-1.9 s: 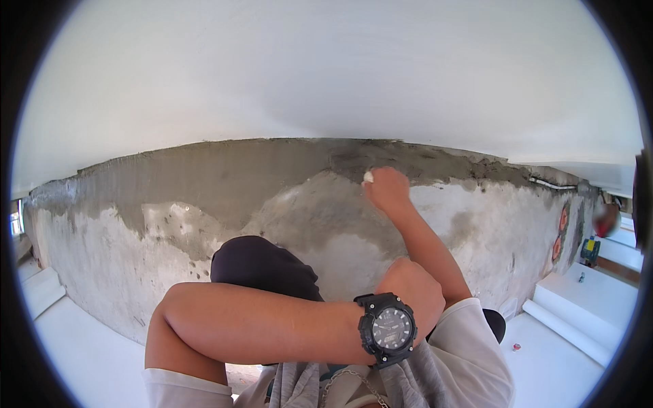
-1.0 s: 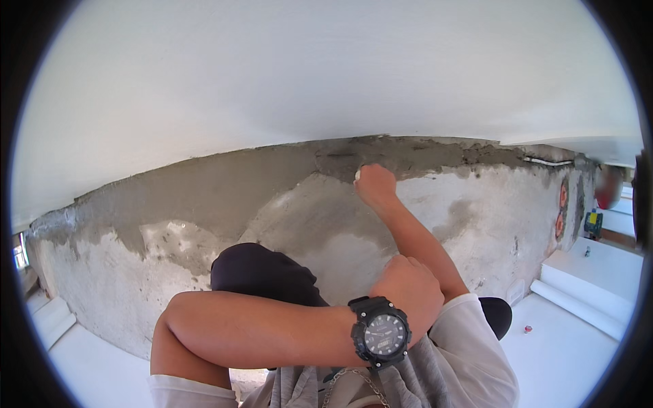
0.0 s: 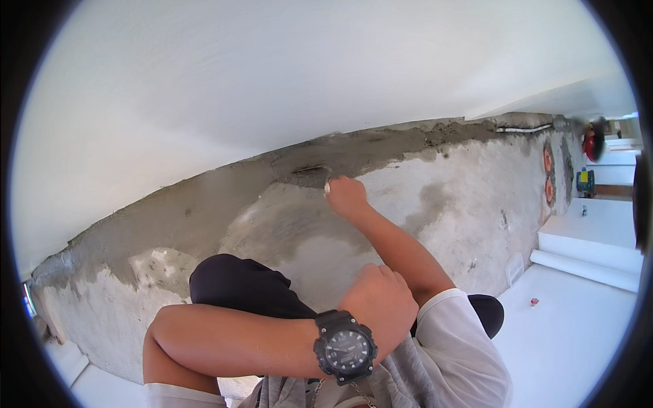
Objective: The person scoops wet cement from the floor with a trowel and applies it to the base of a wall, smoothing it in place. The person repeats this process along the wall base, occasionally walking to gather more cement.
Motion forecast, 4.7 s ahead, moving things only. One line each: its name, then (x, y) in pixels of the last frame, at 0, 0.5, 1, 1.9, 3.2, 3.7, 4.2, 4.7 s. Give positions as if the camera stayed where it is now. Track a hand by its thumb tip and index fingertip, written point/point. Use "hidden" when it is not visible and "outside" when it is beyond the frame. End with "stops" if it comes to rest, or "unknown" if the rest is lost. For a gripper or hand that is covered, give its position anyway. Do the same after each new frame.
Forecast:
pointed trowel with pale handle: (324, 180) (386, 166) (411, 154) (434, 145) (432, 147) (426, 148) (419, 148) (400, 152)
left hand: (376, 315)/(375, 305) (380, 285)/(382, 276) (363, 281)/(359, 249) (196, 343)/(189, 337) (255, 315)/(243, 306) (255, 314)/(243, 305) (254, 310)/(244, 307) (261, 315)/(251, 310)
right hand: (329, 194)/(338, 190) (387, 178)/(391, 170) (415, 163)/(415, 155) (435, 154)/(438, 151) (432, 154)/(441, 155) unknown

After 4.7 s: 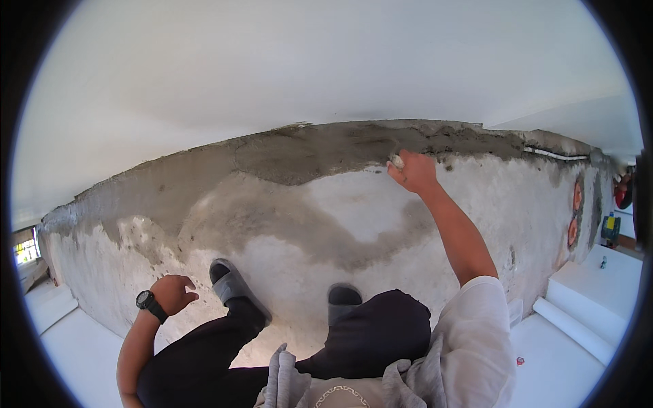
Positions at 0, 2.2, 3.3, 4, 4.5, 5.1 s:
pointed trowel with pale handle: (392, 155) (436, 179) (293, 169) (347, 165) (322, 168) (380, 189)
left hand: (196, 298)/(191, 291) (214, 294)/(209, 291) (216, 310)/(211, 306) (217, 297)/(213, 294) (216, 301)/(213, 297) (214, 296)/(213, 295)
right hand: (391, 166)/(406, 166) (439, 178)/(444, 188) (307, 168)/(304, 183) (358, 164)/(351, 177) (332, 169)/(331, 181) (400, 185)/(398, 196)

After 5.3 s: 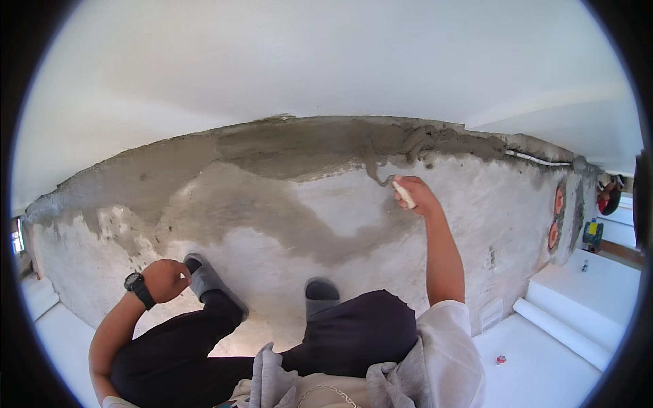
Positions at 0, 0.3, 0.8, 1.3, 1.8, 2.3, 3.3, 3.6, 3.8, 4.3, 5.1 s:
pointed trowel with pale handle: (383, 181) (439, 163) (436, 184) (296, 190) (223, 182) (231, 170) (239, 167) (233, 169) (240, 172) (261, 169) (244, 175)
left hand: (187, 284)/(186, 281) (184, 289)/(183, 288) (184, 285)/(181, 282) (187, 296)/(184, 294) (186, 280)/(183, 281) (125, 217)/(127, 234) (252, 231)/(252, 219) (258, 235)/(254, 229) (260, 237)/(255, 231) (262, 235)/(261, 226) (256, 242)/(255, 234)
right hand: (397, 177)/(395, 187) (456, 167)/(444, 178) (453, 184)/(450, 193) (306, 198)/(308, 198) (218, 194)/(237, 196) (219, 183)/(235, 192) (225, 183)/(250, 176) (226, 181)/(250, 178) (229, 184)/(251, 184) (249, 188)/(272, 192) (233, 189)/(250, 204)

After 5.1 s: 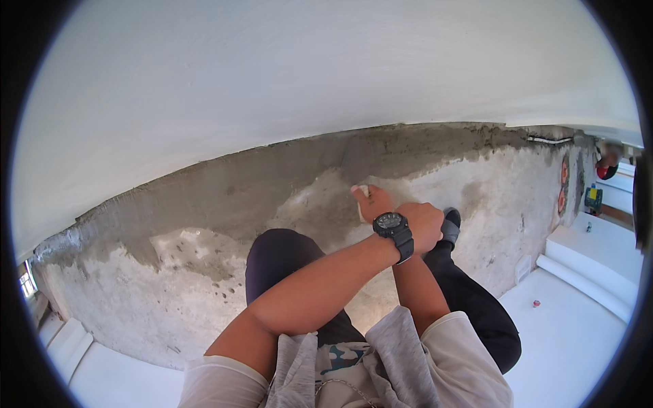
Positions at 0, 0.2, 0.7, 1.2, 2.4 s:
pointed trowel with pale handle: (357, 176) (337, 208) (339, 179) (353, 168) (418, 179)
left hand: (437, 235)/(426, 230) (435, 233)/(425, 228) (438, 234)/(429, 227) (449, 232)/(445, 225) (454, 233)/(447, 229)
right hand: (351, 191)/(364, 202) (338, 221)/(354, 225) (336, 190)/(352, 189) (352, 184)/(367, 185) (422, 182)/(425, 177)

